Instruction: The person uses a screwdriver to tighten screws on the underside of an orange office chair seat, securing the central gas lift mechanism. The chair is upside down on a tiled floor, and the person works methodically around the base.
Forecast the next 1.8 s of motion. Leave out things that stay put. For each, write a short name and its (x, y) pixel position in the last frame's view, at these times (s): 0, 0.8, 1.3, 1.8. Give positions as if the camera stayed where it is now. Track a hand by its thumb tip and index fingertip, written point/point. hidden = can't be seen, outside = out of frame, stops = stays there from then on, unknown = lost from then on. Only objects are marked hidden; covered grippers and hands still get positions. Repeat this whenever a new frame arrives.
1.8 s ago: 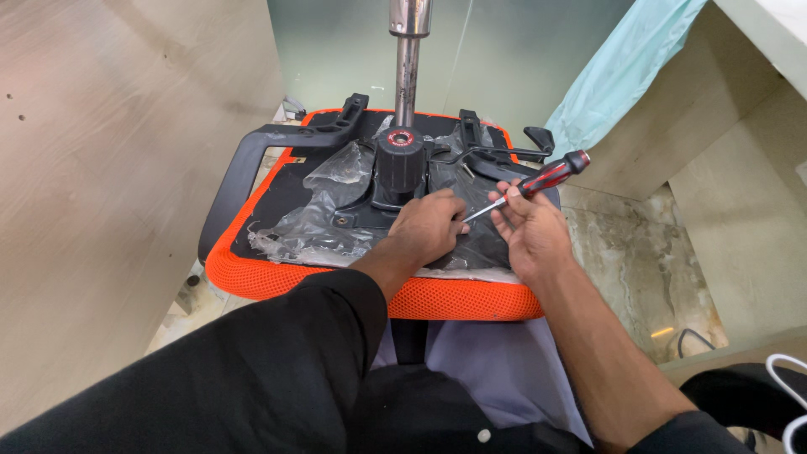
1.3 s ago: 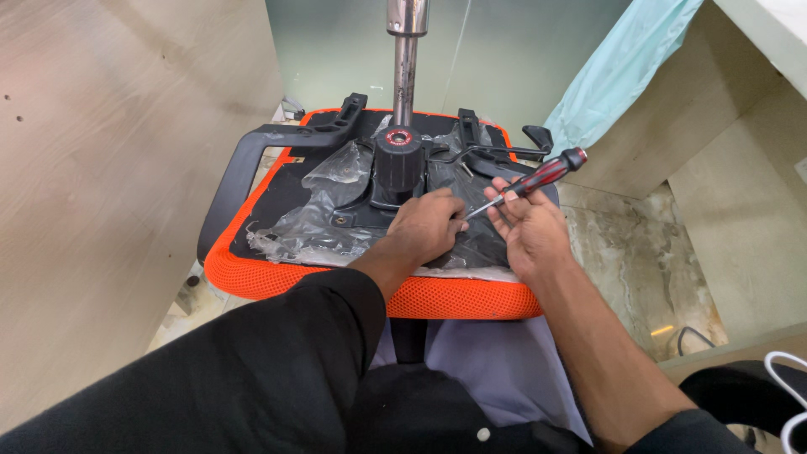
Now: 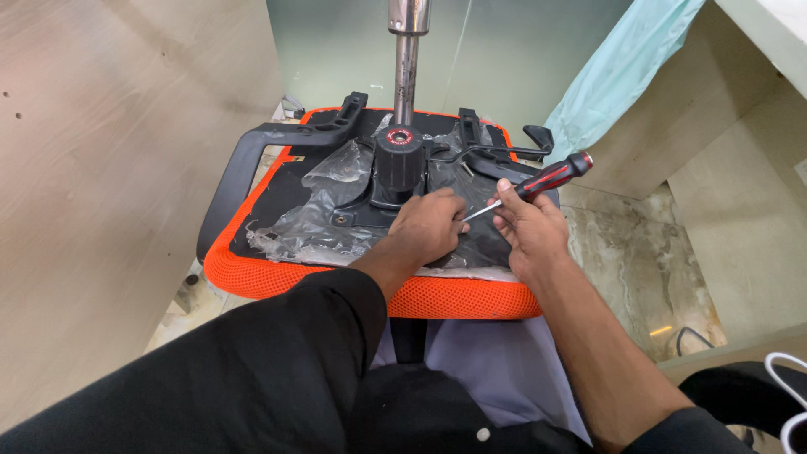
red and black screwdriver: (533, 185) (519, 169) (520, 172) (527, 171)
left hand: (468, 228)/(454, 224) (463, 224)/(464, 218) (466, 223)/(466, 210) (473, 225)/(469, 213)
right hand: (504, 185)/(509, 189) (502, 182)/(512, 166) (499, 182)/(508, 170) (501, 184)/(510, 175)

